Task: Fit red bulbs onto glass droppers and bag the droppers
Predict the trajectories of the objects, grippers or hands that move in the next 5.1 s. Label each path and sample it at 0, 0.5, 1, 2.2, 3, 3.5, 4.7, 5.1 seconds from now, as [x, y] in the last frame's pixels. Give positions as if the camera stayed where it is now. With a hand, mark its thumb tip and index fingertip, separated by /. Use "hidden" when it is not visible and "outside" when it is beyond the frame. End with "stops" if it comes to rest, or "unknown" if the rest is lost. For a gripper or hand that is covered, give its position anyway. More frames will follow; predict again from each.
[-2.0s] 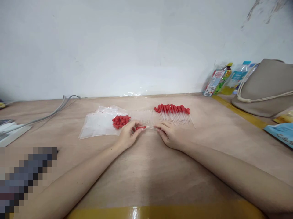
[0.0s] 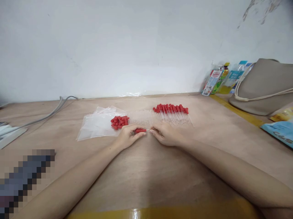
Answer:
red rubber bulb: hidden hidden hidden hidden hidden [131, 123] [141, 133] [140, 133]
glass dropper tube: hidden hidden hidden hidden [160, 121] [161, 124] [151, 132] [149, 133]
left hand: [146, 134]/[145, 129] [147, 136]/[147, 134] [147, 136]/[146, 124] [146, 136]/[145, 131] [128, 122]/[126, 121] [131, 125]/[133, 120] [145, 135]/[145, 134] [145, 135]/[145, 134]
right hand: [151, 131]/[152, 134] [151, 132]/[156, 138] [154, 128]/[155, 131] [151, 115]/[155, 117] [160, 122]/[162, 123] [163, 127]/[161, 126] [155, 131]/[153, 133] [152, 132]/[152, 134]

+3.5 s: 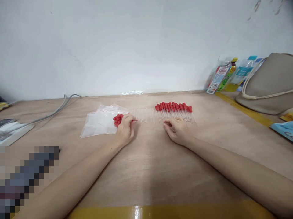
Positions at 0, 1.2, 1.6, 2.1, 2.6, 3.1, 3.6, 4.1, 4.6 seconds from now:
red rubber bulb: [134, 121] [143, 131] [142, 131] [142, 131] [158, 108] hidden hidden hidden hidden
glass dropper tube: [164, 122] [153, 130] [151, 131] [150, 131] [163, 112] hidden hidden hidden hidden
red rubber bulb: hidden hidden hidden hidden hidden hidden [128, 117] [128, 115] [142, 124]
glass dropper tube: hidden hidden hidden hidden hidden hidden hidden [154, 110] [156, 124]
left hand: [133, 123]/[136, 118] [147, 133]/[148, 132] [147, 133]/[147, 132] [147, 133]/[147, 132] [133, 120]/[131, 116] [131, 120]/[132, 117] [128, 118]/[129, 116] [127, 117]/[129, 116] [141, 126]/[145, 123]
right hand: [166, 125]/[164, 124] [157, 130]/[155, 131] [155, 130]/[154, 132] [152, 130]/[153, 135] [161, 112]/[164, 117] [159, 111]/[162, 114] [153, 115]/[156, 117] [155, 112]/[157, 115] [161, 127]/[157, 126]

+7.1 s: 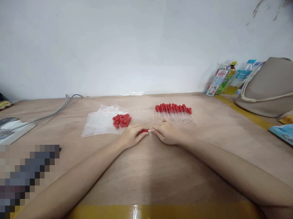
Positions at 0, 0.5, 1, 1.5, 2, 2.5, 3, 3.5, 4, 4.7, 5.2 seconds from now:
red rubber bulb: [144, 131] [168, 104] hidden hidden hidden hidden hidden hidden hidden hidden hidden
red rubber bulb: hidden hidden hidden hidden hidden hidden hidden [135, 120] [143, 127] [144, 132] [144, 133]
glass dropper tube: hidden hidden hidden hidden hidden hidden hidden [157, 115] [156, 126] [155, 132] [153, 133]
left hand: [148, 133]/[150, 130] [145, 130]/[146, 126] [145, 130]/[146, 129] [129, 117]/[127, 116] [129, 120]/[127, 120] [129, 119]/[126, 121] [127, 117]/[125, 119] [135, 122]/[138, 120] [144, 128]/[146, 126] [146, 132]/[148, 132] [148, 135]/[148, 134]
right hand: [152, 130]/[154, 134] [168, 106]/[167, 105] [160, 111]/[159, 113] [152, 113]/[154, 116] [153, 113]/[156, 114] [153, 114]/[158, 115] [152, 112]/[157, 116] [157, 113]/[157, 113] [161, 128]/[157, 127] [158, 132]/[155, 133] [157, 132]/[154, 134]

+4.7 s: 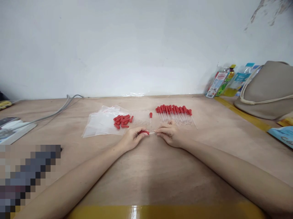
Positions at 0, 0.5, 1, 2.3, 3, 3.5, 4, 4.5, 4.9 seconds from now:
red rubber bulb: [145, 133] [144, 134] [144, 135] [155, 111] hidden hidden hidden hidden hidden
red rubber bulb: hidden hidden hidden hidden hidden hidden [144, 132] [143, 130] [142, 126]
left hand: [147, 133]/[149, 133] [149, 136]/[148, 135] [148, 136]/[149, 135] [144, 131]/[141, 130] [131, 121]/[130, 120] [131, 120]/[129, 121] [141, 133]/[140, 133] [144, 131]/[145, 131] [141, 127]/[145, 124]
right hand: [159, 133]/[155, 134] [157, 133]/[155, 135] [154, 133]/[156, 137] [155, 113]/[158, 116] [153, 121]/[154, 122] [154, 111]/[158, 114] [151, 115]/[153, 118] [152, 115]/[154, 116] [163, 130]/[157, 127]

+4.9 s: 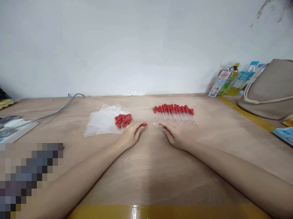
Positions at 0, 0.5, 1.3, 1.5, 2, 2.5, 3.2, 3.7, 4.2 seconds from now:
red rubber bulb: [143, 125] [145, 126] [146, 134] [146, 135] [145, 133] [160, 110] hidden hidden hidden
glass dropper tube: [159, 125] [156, 128] [156, 133] [155, 134] [152, 133] [164, 115] hidden hidden hidden
glass dropper tube: hidden hidden hidden hidden hidden hidden hidden [147, 114] [161, 122]
left hand: [143, 127]/[146, 123] [146, 128]/[148, 126] [149, 136]/[150, 135] [150, 137]/[151, 136] [149, 136]/[150, 134] [145, 130]/[144, 131] [127, 115]/[126, 116] [129, 118]/[127, 122] [139, 122]/[142, 118]
right hand: [164, 129]/[158, 126] [161, 130]/[156, 129] [159, 133]/[156, 135] [157, 133]/[156, 135] [155, 133]/[156, 138] [162, 114]/[164, 119] [149, 114]/[152, 117] [148, 114]/[150, 118] [164, 126]/[159, 122]

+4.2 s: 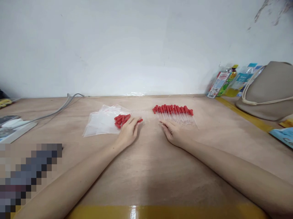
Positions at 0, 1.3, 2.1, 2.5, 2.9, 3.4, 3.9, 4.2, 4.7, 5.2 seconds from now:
red rubber bulb: [140, 120] [145, 134] [146, 129] [160, 109] hidden hidden hidden hidden hidden hidden
glass dropper tube: [160, 122] [155, 134] [154, 131] [163, 114] hidden hidden hidden hidden hidden hidden
red rubber bulb: hidden hidden hidden hidden hidden hidden hidden [124, 122] [146, 128] [147, 131]
glass dropper tube: hidden hidden hidden hidden hidden hidden [160, 121] [160, 126] [157, 129] [156, 132]
left hand: [138, 123]/[142, 118] [149, 136]/[150, 136] [148, 134]/[148, 124] [147, 133]/[143, 135] [147, 133]/[143, 135] [139, 134]/[133, 126] [126, 126]/[126, 126] [127, 123]/[126, 125] [148, 130]/[149, 127] [149, 132]/[150, 133]
right hand: [164, 127]/[158, 122] [159, 133]/[156, 134] [157, 132]/[157, 136] [161, 113]/[163, 119] [157, 111]/[160, 114] [152, 117]/[153, 118] [161, 126]/[158, 122] [164, 128]/[160, 128] [161, 131]/[159, 131] [159, 133]/[158, 134]

